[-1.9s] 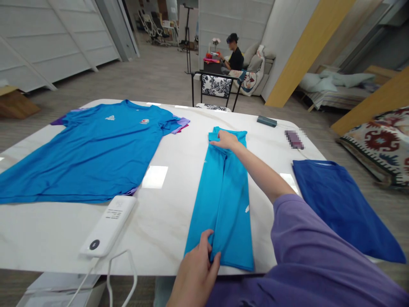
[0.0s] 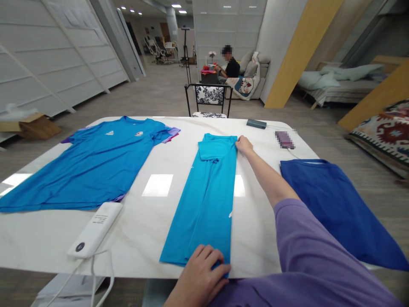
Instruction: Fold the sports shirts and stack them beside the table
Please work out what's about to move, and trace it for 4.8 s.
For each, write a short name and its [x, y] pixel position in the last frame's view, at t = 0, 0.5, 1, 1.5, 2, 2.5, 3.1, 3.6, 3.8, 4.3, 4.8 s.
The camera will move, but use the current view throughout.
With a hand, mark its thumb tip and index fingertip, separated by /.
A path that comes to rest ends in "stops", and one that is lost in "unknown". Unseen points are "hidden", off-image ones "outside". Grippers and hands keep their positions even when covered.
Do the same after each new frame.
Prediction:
turquoise shirt with white print: [208, 192] [208, 195] [209, 196] [209, 205] [210, 265] [214, 201] stops
left hand: [228, 279]/[230, 269] [207, 280]/[219, 259] [174, 277]/[184, 255] [160, 287]/[174, 277] outside [188, 169]/[190, 170] [196, 169]/[192, 164] [195, 166]/[193, 161] [196, 167]/[190, 159] [214, 205]/[212, 184] [200, 206]/[190, 190]
right hand: [236, 141]/[238, 140] [206, 172]/[206, 157] [224, 300]/[216, 254] [240, 283]/[222, 276] outside [235, 171]/[233, 170] [227, 170]/[231, 167] [233, 166]/[234, 164] [230, 168]/[237, 159] [218, 201]/[219, 180] [229, 175]/[239, 170]

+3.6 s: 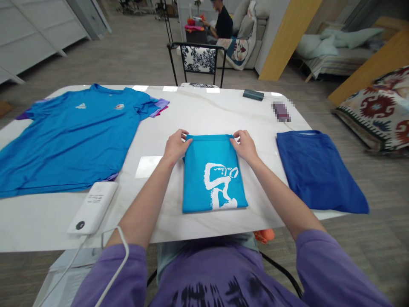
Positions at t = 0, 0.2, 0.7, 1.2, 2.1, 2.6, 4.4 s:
turquoise shirt with white print: [213, 171] [214, 173] [214, 173] [214, 173] [213, 174] [237, 166] [313, 147]
left hand: [191, 141]/[188, 135] [192, 141]/[186, 134] [214, 177]/[211, 157] [201, 178]/[189, 165] [198, 148]/[191, 145] [223, 140]/[208, 132] [130, 166]/[124, 159]
right hand: [231, 139]/[232, 137] [229, 141]/[235, 132] [218, 173]/[219, 153] [228, 149]/[237, 144] [223, 147]/[230, 138] [274, 142]/[280, 130] unknown

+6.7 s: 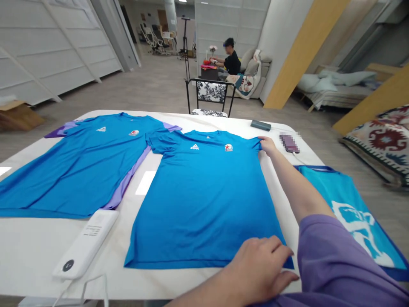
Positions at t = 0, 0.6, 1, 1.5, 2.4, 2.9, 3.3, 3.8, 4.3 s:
blue sports shirt with chest logos: [208, 196] [218, 196] [223, 197] [218, 190] [211, 194] [203, 195] [215, 201] [217, 196] [219, 198]
left hand: [291, 272]/[291, 255] [199, 228]/[188, 205] [191, 233]/[183, 208] [188, 234]/[177, 208] [192, 248]/[174, 220] [189, 252]/[172, 225] [191, 159]/[185, 149] [195, 147]/[181, 140] [208, 213]/[198, 190]
right hand: [262, 142]/[259, 139] [240, 151]/[245, 141] [233, 144]/[236, 136] [204, 137]/[207, 130] [165, 153]/[164, 151] [176, 142]/[179, 134] [251, 143]/[258, 141] [253, 146]/[263, 142] [266, 236]/[270, 208]

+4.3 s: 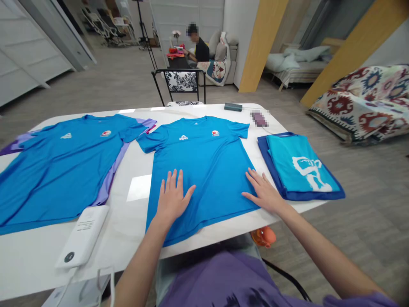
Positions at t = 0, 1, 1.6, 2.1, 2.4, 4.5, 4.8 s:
blue sports shirt with chest logos: [201, 172] [202, 174] [203, 176] [202, 176] [202, 178] [217, 171] [217, 172]
left hand: [193, 185]/[181, 170] [147, 249]/[147, 242] [142, 258]/[143, 254] [141, 260]/[138, 256] [144, 253]/[139, 256] [216, 225]/[217, 216] [205, 213]/[202, 191]
right hand: [243, 193]/[244, 171] [275, 206]/[275, 205] [285, 216]/[284, 214] [277, 214]/[275, 207] [196, 185]/[198, 182] [204, 130]/[205, 123] [190, 122]/[192, 121]

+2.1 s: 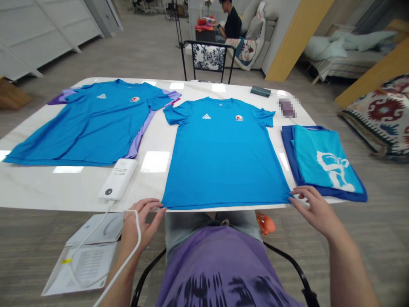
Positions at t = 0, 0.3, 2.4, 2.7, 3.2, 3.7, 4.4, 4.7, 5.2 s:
blue sports shirt with chest logos: [222, 152] [221, 154] [238, 149] [237, 150] [231, 146] [235, 148] [241, 151] [235, 152] [235, 154]
left hand: [163, 208]/[161, 205] [166, 203]/[161, 205] [231, 194]/[233, 187] [221, 184]/[220, 164] [220, 188]/[218, 165] [222, 188]/[220, 162] [242, 189]/[234, 171] [292, 202]/[285, 189] [297, 205]/[294, 197]
right hand: [290, 198]/[289, 193] [219, 155]/[220, 154] [228, 110]/[230, 103] [215, 99]/[217, 99] [204, 97]/[205, 98] [198, 115]/[199, 109] [252, 104]/[256, 101] [273, 109]/[277, 112] [272, 109]/[273, 104]

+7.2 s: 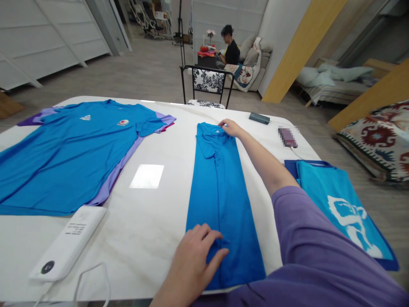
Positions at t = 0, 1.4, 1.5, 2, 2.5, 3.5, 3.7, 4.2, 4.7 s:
blue sports shirt with chest logos: [221, 194] [221, 188] [221, 190] [222, 197] [220, 207] [224, 242] outside [222, 204] [218, 193]
left hand: [225, 252]/[227, 240] [228, 248]/[233, 212] [228, 248]/[233, 213] [229, 253]/[229, 218] [221, 273]/[216, 231] outside outside [194, 160]/[194, 164] [216, 172]/[212, 159]
right hand: [222, 129]/[218, 128] [222, 132]/[221, 127] [221, 132]/[222, 126] [202, 145]/[205, 134] [205, 169]/[204, 153] outside outside [248, 165]/[246, 163] [220, 168]/[221, 155]

